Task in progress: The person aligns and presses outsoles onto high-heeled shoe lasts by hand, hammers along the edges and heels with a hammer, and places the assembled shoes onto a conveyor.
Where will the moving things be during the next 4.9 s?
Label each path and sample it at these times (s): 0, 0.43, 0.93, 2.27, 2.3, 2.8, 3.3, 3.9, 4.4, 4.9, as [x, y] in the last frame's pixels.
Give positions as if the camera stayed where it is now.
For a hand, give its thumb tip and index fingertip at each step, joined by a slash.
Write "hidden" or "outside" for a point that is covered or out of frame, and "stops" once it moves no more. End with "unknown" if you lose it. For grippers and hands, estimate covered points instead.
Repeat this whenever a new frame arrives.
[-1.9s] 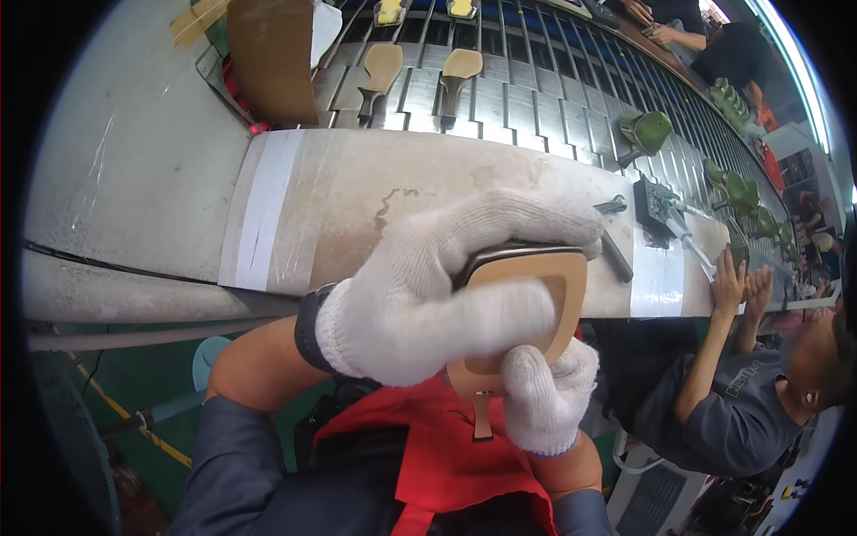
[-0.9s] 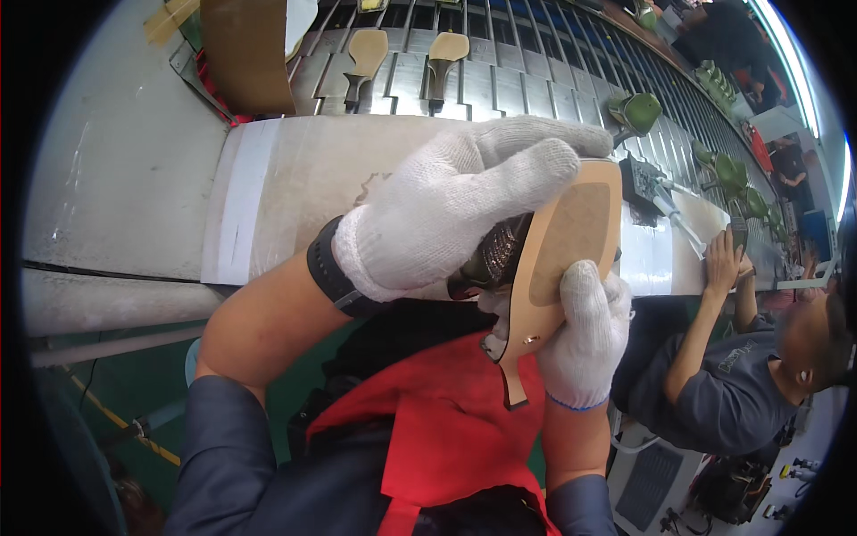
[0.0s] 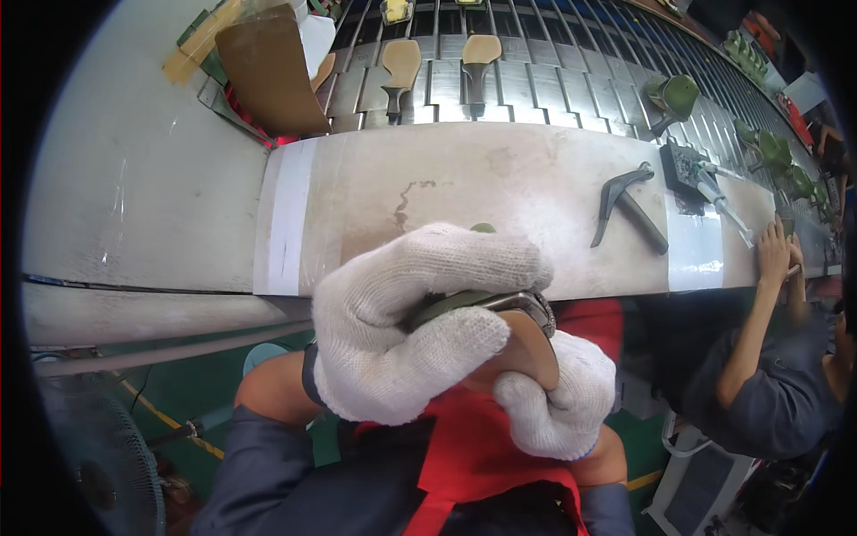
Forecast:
silver shoe upper on green last: [485, 303] [542, 310] [492, 268] [505, 179] [511, 179] [515, 240] [523, 265] [518, 269] [518, 254] [514, 252]
tan outsole with silver heel: [516, 355] [519, 366] [444, 331] [467, 206] [470, 205] [559, 203] [566, 261] [558, 266] [540, 265] [535, 263]
left hand: [477, 329]/[513, 251] [524, 311]/[520, 266] [435, 208]/[444, 213] [476, 66]/[519, 49] [492, 66]/[533, 52] [463, 163]/[476, 152] [578, 163]/[580, 164] [577, 200]/[580, 187] [523, 127]/[573, 194] [534, 132]/[573, 200]
right hand: [481, 375]/[497, 349] [462, 386]/[480, 357] [459, 337]/[483, 349] [491, 237]/[507, 236] [519, 225]/[537, 198] [622, 291]/[599, 257] [555, 297]/[560, 264] [556, 271]/[593, 203] [557, 274]/[555, 235] [564, 280]/[548, 228]

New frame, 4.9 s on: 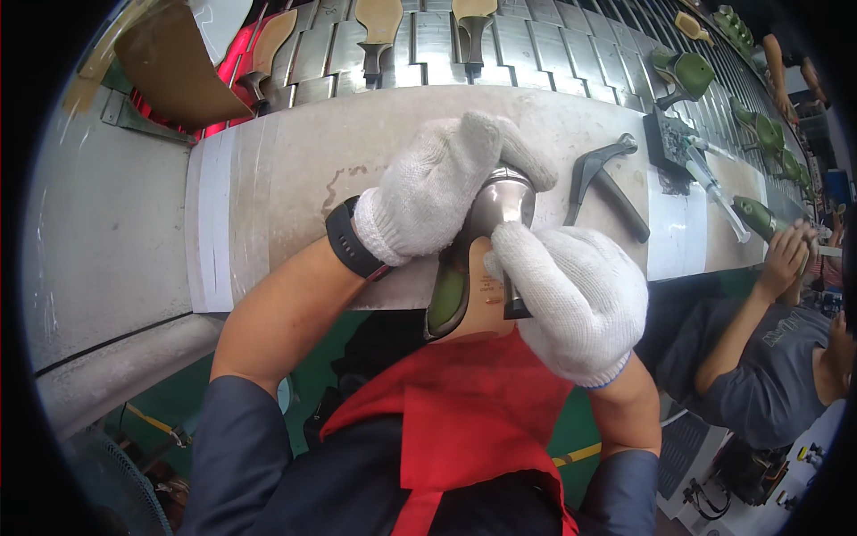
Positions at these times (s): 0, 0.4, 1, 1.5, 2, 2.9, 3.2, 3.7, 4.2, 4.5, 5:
silver shoe upper on green last: [458, 255] [443, 265] [489, 258] [495, 262] [501, 265] [450, 273] [395, 237] [396, 254] [409, 237] [434, 235] [438, 235]
tan outsole with silver heel: [485, 268] [472, 280] [530, 261] [544, 256] [549, 263] [481, 258] [416, 270] [398, 281] [419, 278] [431, 275] [434, 272]
left hand: [482, 104]/[538, 182] [492, 143]/[507, 154] [540, 127]/[538, 120] [574, 151]/[564, 142] [576, 164]/[612, 134] [410, 197]/[400, 129] [384, 300]/[351, 228] [395, 310]/[363, 243] [408, 280]/[389, 249] [409, 279]/[413, 225] [413, 283]/[413, 225]
right hand: [523, 281]/[500, 228] [520, 200]/[521, 169] [544, 194]/[566, 180] [543, 209]/[560, 174] [531, 216]/[542, 172] [458, 220]/[466, 168] [432, 277]/[418, 201] [411, 292]/[389, 227] [441, 282]/[426, 233] [436, 276]/[428, 192] [439, 283]/[426, 200]

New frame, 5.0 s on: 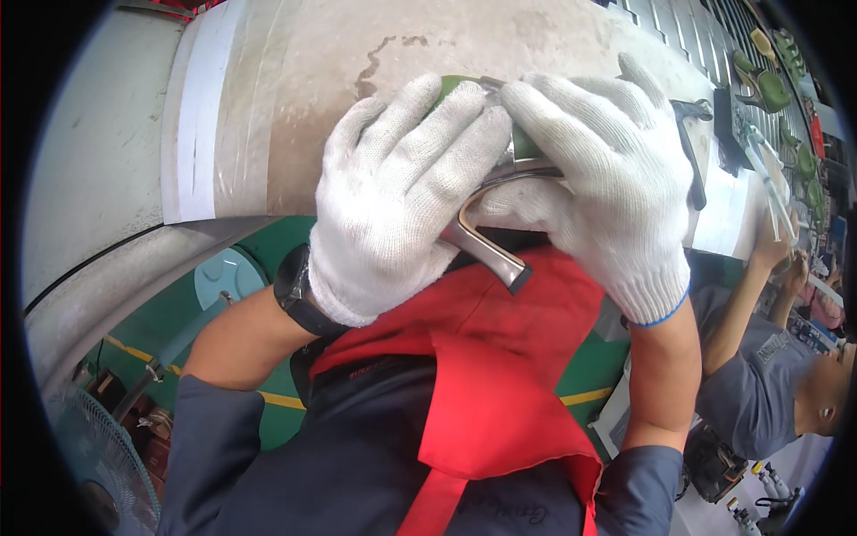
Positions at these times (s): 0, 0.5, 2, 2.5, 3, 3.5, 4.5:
silver shoe upper on green last: [516, 137] [512, 136] [530, 132] [539, 149] [552, 142] [552, 144] [521, 121]
tan outsole with silver heel: [502, 182] [501, 194] [563, 157] [567, 166] [572, 166] [568, 168] [520, 169]
black cobbler's hammer: [687, 134] hidden [698, 188] [690, 161] [722, 84] [714, 165] [580, 276]
left hand: [460, 195]/[491, 116] [462, 189]/[489, 113] [512, 174]/[595, 72] [508, 183]/[596, 87] [514, 174]/[599, 68] [523, 168]/[597, 71] [481, 145]/[526, 71]
right hand: [503, 198]/[516, 87] [514, 198]/[509, 85] [669, 185]/[616, 146] [679, 177]/[600, 135] [686, 89]/[651, 67] [649, 182]/[646, 133] [518, 245]/[550, 209]

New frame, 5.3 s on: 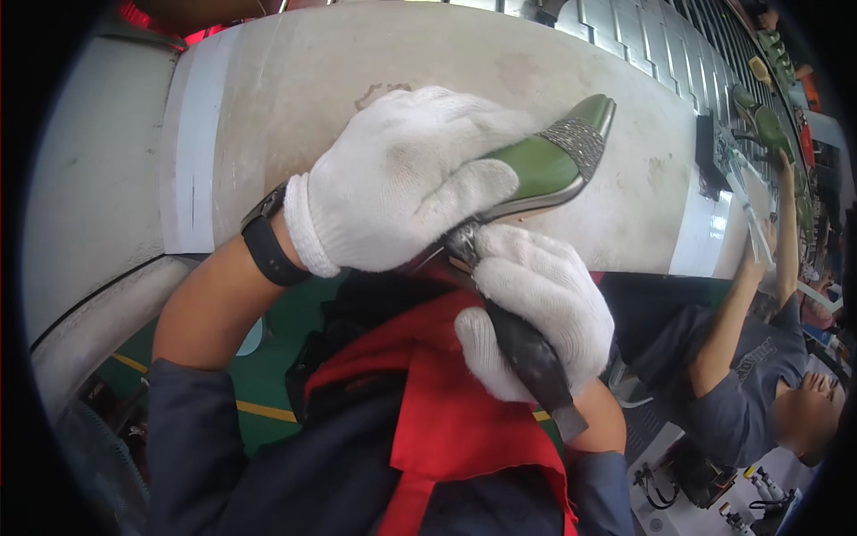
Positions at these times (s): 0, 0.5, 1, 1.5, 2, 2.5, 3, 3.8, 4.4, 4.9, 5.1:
silver shoe upper on green last: [516, 172] [539, 186] [482, 182] [554, 234] [522, 276] [467, 263] [441, 182] [430, 166] [441, 169] [448, 165] [445, 163]
tan outsole with silver heel: [502, 220] [536, 218] [567, 139] [662, 278] [606, 378] [528, 252] [501, 188] [491, 163] [506, 178] [502, 168] [493, 158]
black cobbler's hammer: [520, 342] [672, 186] [651, 212] [700, 471] [709, 479] [620, 499] [565, 344] [586, 358] [542, 405] [592, 352] [599, 334]
left hand: [489, 180]/[518, 118] [532, 200]/[562, 102] [547, 230]/[619, 8] [649, 290]/[749, 199] [601, 339]/[717, 312] [523, 351]/[554, 350] [482, 254]/[488, 216] [466, 256]/[492, 231] [470, 250]/[498, 221] [472, 247]/[495, 227] [474, 255]/[491, 234]
right hand: [468, 305]/[480, 265] [652, 162]/[631, 137] [637, 173]/[625, 156] [617, 498]/[718, 413] [642, 526]/[718, 420] [539, 494]/[568, 453] [525, 335]/[542, 294] [518, 376]/[548, 309] [492, 382]/[512, 342] [545, 347]/[570, 289] [541, 336]/[575, 280]

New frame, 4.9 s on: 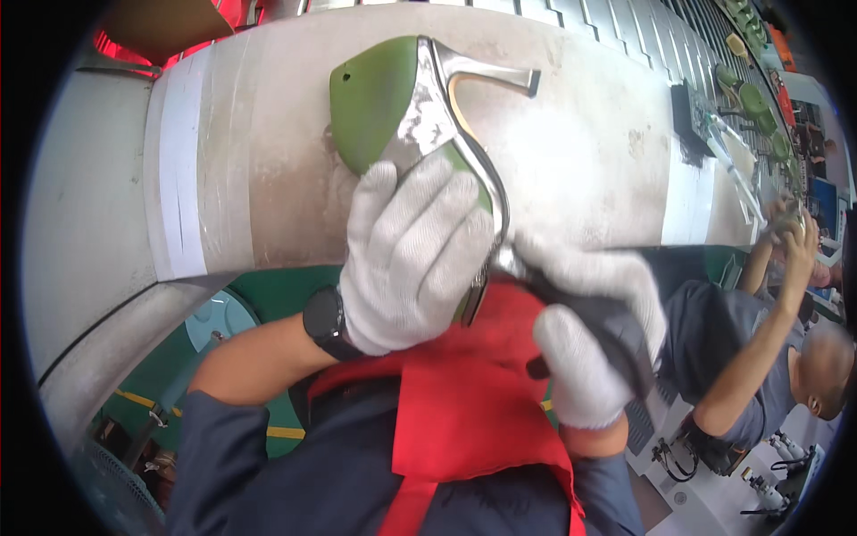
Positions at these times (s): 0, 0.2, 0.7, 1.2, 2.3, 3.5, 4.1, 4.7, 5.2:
silver shoe upper on green last: [428, 154] [425, 154] [427, 171] [433, 182] [422, 171] [448, 170] [458, 149] outside outside
tan outsole with silver heel: [482, 151] [472, 148] [481, 171] [497, 176] [473, 175] [512, 197] [511, 177] outside [611, 13]
black cobbler's hammer: [596, 322] [600, 315] [618, 193] [601, 114] [538, 88] [654, 262] [607, 163] [626, 155] [626, 155]
tan outsole with silver heel: outside outside outside outside outside outside outside outside [590, 28]
left hand: [462, 234]/[482, 209] [464, 241]/[479, 217] [477, 254]/[484, 241] [485, 269]/[497, 256] [406, 170]/[412, 57] [469, 207]/[510, 150] [477, 168]/[512, 100] outside [569, 6]/outside
right hand: [548, 321]/[565, 262] [542, 312]/[568, 252] [559, 178]/[547, 157] [510, 109]/[501, 102] [513, 21]/[498, 33] [679, 216]/[660, 178] [622, 165]/[619, 114] outside [554, 40]/[574, 6]

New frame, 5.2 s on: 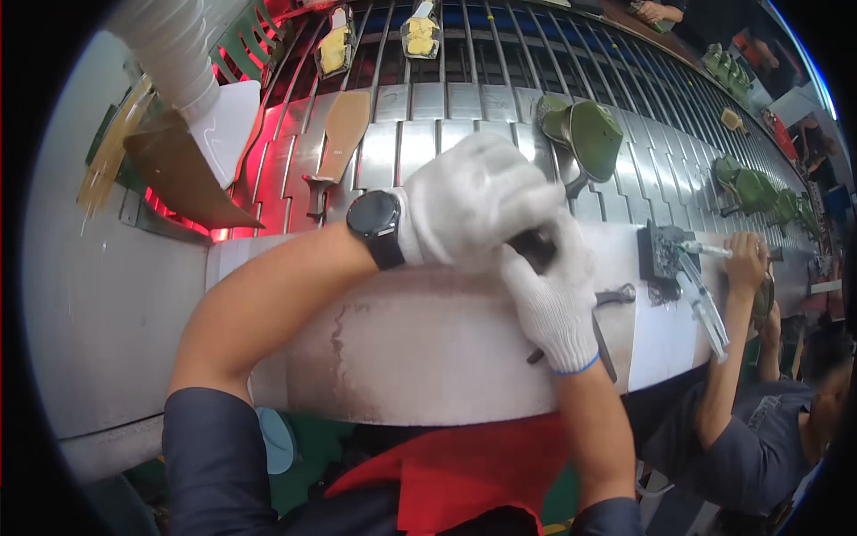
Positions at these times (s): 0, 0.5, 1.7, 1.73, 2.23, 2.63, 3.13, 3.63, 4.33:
tan outsole with silver heel: [529, 241] [496, 205] [459, 268] [459, 268] [472, 281] [486, 438] [431, 499] [409, 512] [402, 524]
silver shoe upper on green last: [420, 33] [413, 21] [289, 347] [282, 351] [258, 310] [259, 335] outside outside hidden
left hand: [523, 206]/[547, 182] [439, 41]/[386, 23] [266, 402]/[248, 363] [250, 407]/[232, 367] [198, 319]/[188, 233] [160, 318]/[178, 228] [330, 514]/[361, 441] outside/[378, 472] outside/[377, 505]
right hand: [511, 245]/[530, 201] [490, 265]/[506, 240] [452, 304]/[475, 331] [449, 305]/[471, 334] [494, 376]/[507, 355] [485, 462]/[478, 441] outside/[392, 513] outside/[381, 502] outside/[375, 514]

